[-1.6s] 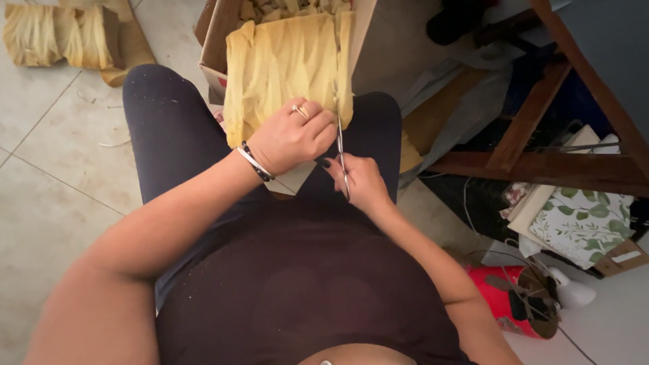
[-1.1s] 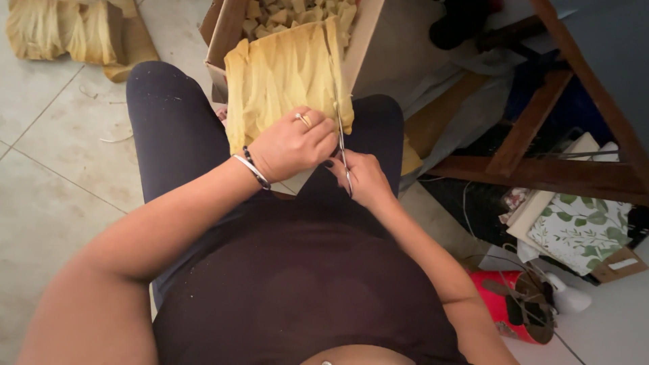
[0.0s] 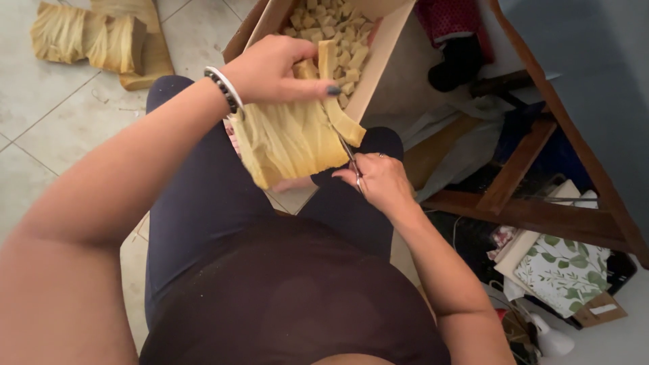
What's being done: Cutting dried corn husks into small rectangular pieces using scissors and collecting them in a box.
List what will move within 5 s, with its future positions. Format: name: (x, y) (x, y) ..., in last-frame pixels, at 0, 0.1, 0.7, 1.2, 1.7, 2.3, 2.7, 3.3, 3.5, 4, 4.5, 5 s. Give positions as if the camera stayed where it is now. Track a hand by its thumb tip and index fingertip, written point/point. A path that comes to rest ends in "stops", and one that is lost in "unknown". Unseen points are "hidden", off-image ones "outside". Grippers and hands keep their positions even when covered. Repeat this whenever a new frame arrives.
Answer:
metal scissors: (352, 160) (352, 160) (362, 162) (375, 159) (403, 134) (425, 175) (414, 166) (359, 160) (332, 145) (324, 143) (334, 156) (330, 145)
wrinkled yellow sheet: (289, 130) (288, 127) (295, 127) (279, 82) (353, 49) outside (368, 18) stops
yellow strip: (337, 101) (336, 101) (343, 106) outside outside outside outside (313, 21) (298, 75) (279, 117) (295, 71) (297, 124)
left hand: (334, 93)/(312, 81) (335, 81)/(318, 75) (347, 82)/(320, 69) outside outside outside outside (302, 24)/(284, 5) (283, 83)/(277, 71) (289, 135)/(281, 88) (281, 95)/(294, 79) (285, 129)/(292, 117)
right hand: (336, 177)/(361, 176) (335, 174)/(366, 176) (345, 184)/(375, 176) (370, 189)/(371, 193) (382, 152)/(367, 145) (405, 180)/(394, 180) (395, 174)/(384, 177) (350, 173)/(341, 175) (327, 171)/(316, 171) (319, 163)/(313, 178) (334, 173)/(325, 189) (320, 169)/(323, 177)

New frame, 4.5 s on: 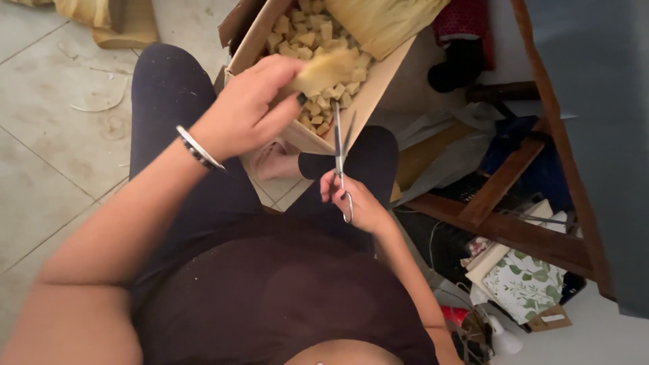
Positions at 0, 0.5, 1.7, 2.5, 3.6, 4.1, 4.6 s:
metal scissors: (340, 165) (334, 149) (329, 146) (329, 152) (328, 152) (326, 145) (324, 153)
yellow strip: (314, 75) (304, 125) (291, 119) (292, 111) (299, 109) (308, 114) (314, 117)
left hand: (296, 100)/(312, 83) (290, 130)/(298, 116) (286, 128)/(293, 108) (291, 120)/(299, 101) (297, 117)/(303, 101) (311, 122)/(311, 98) (310, 123)/(308, 99)
right hand: (340, 187)/(325, 196) (322, 175)/(322, 180) (318, 166)/(321, 184) (317, 175)/(317, 183) (318, 172)/(321, 186) (313, 167)/(318, 181) (307, 177)/(327, 177)

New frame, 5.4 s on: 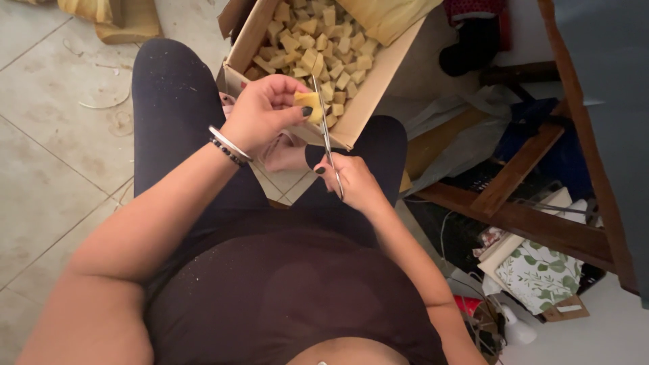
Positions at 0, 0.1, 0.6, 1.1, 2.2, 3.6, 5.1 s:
metal scissors: (327, 140) (328, 137) (328, 136) (331, 149) (329, 141) (394, 155) (341, 148)
wrinkled yellow sheet: (388, 14) (388, 14) (388, 14) (388, 14) (388, 14) outside (302, 76)
left hand: (313, 112)/(311, 91) (312, 111)/(309, 88) (321, 113)/(314, 95) (315, 106)/(312, 80) (321, 109)/(327, 100) (359, 2)/outside (288, 142)/(280, 106)
right hand: (315, 164)/(322, 179) (316, 161)/(325, 180) (315, 164)/(317, 170) (317, 175)/(323, 173) (318, 162)/(317, 169) (378, 165)/(365, 171) (321, 177)/(344, 181)

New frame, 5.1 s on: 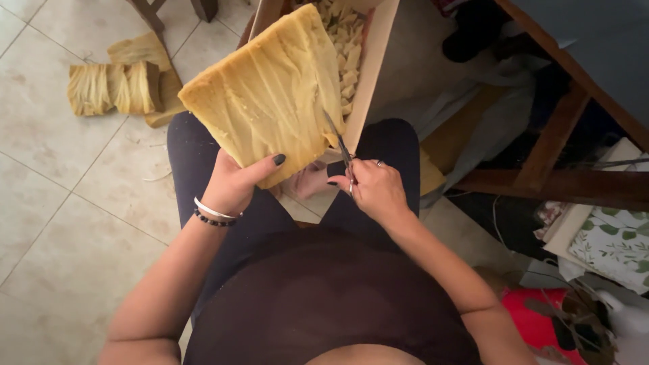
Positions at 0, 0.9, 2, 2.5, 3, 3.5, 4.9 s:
metal scissors: (344, 152) (348, 154) (350, 151) (351, 139) (345, 119) (351, 120) (425, 148)
wrinkled yellow sheet: (269, 96) (281, 109) (294, 116) (298, 118) (302, 127) (302, 124) outside
yellow strip: hidden hidden hidden hidden (349, 90) (358, 89) outside
left hand: (284, 155)/(272, 127) (292, 161)/(282, 141) (283, 167)/(266, 129) (298, 97)/(307, 54) (321, 113)/(314, 64) (305, 118)/(344, 87) outside
right hand: (331, 182)/(355, 181) (333, 181)/(360, 178) (338, 172)/(355, 174) (342, 171)/(371, 164) (340, 148)/(370, 147) (344, 146)/(375, 143) (409, 167)/(408, 174)

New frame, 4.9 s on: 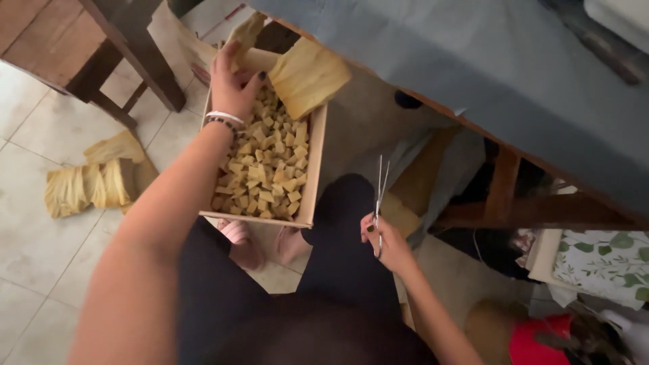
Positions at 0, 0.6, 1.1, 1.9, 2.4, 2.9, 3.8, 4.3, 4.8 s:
metal scissors: (377, 208) (307, 254) (289, 223) (290, 229) (296, 230) (284, 226) (287, 228) (297, 237) (287, 232)
yellow strip: (243, 39) (239, 229) (224, 223) (232, 217) (232, 215) (234, 217) (242, 218) (239, 214) (246, 220)
left hand: (257, 76)/(236, 44) (204, 260)/(203, 244) (194, 241)/(197, 235) (210, 231)/(215, 223) (211, 231)/(213, 222) (218, 233)/(222, 224) (230, 232)/(234, 223) (225, 230)/(228, 219) (233, 232)/(239, 223)
right hand: (366, 228)/(366, 235) (299, 277)/(306, 272) (283, 247)/(294, 256) (280, 253)/(295, 255) (288, 249)/(302, 260) (278, 250)/(296, 265) (281, 251)/(297, 263) (290, 261)/(301, 264) (281, 256)/(298, 270)

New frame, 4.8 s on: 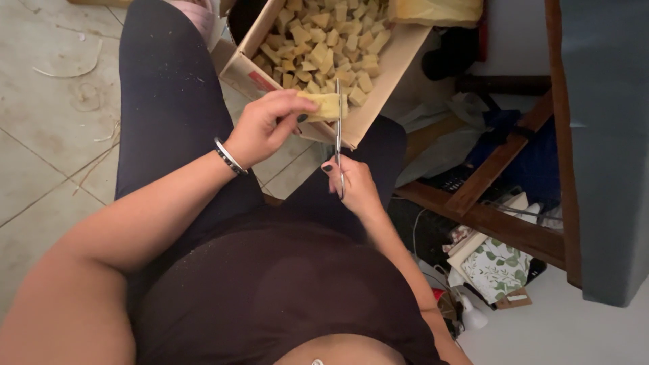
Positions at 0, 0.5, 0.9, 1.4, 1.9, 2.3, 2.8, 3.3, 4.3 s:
metal scissors: (339, 140) (338, 157) (337, 141) (341, 150) (344, 147) (340, 139) (335, 139) (338, 148) (336, 151)
yellow strip: (320, 106) (319, 102) (323, 108) (319, 100) (342, 115) (328, 100) (329, 108) (331, 106) (341, 115)
left hand: (295, 111)/(315, 105) (295, 108)/(316, 99) (303, 113)/(321, 109) (297, 108)/(316, 99) (323, 120)/(343, 112) (312, 109)/(326, 89) (319, 118)/(326, 99) (327, 118)/(335, 97) (331, 121)/(342, 111)
right hand: (324, 161)/(327, 181) (325, 175)/(323, 178) (322, 164)/(324, 178) (327, 170)/(328, 179) (328, 165)/(326, 167) (328, 160)/(328, 177) (321, 162)/(322, 174) (322, 169)/(323, 168) (326, 174)/(320, 172)

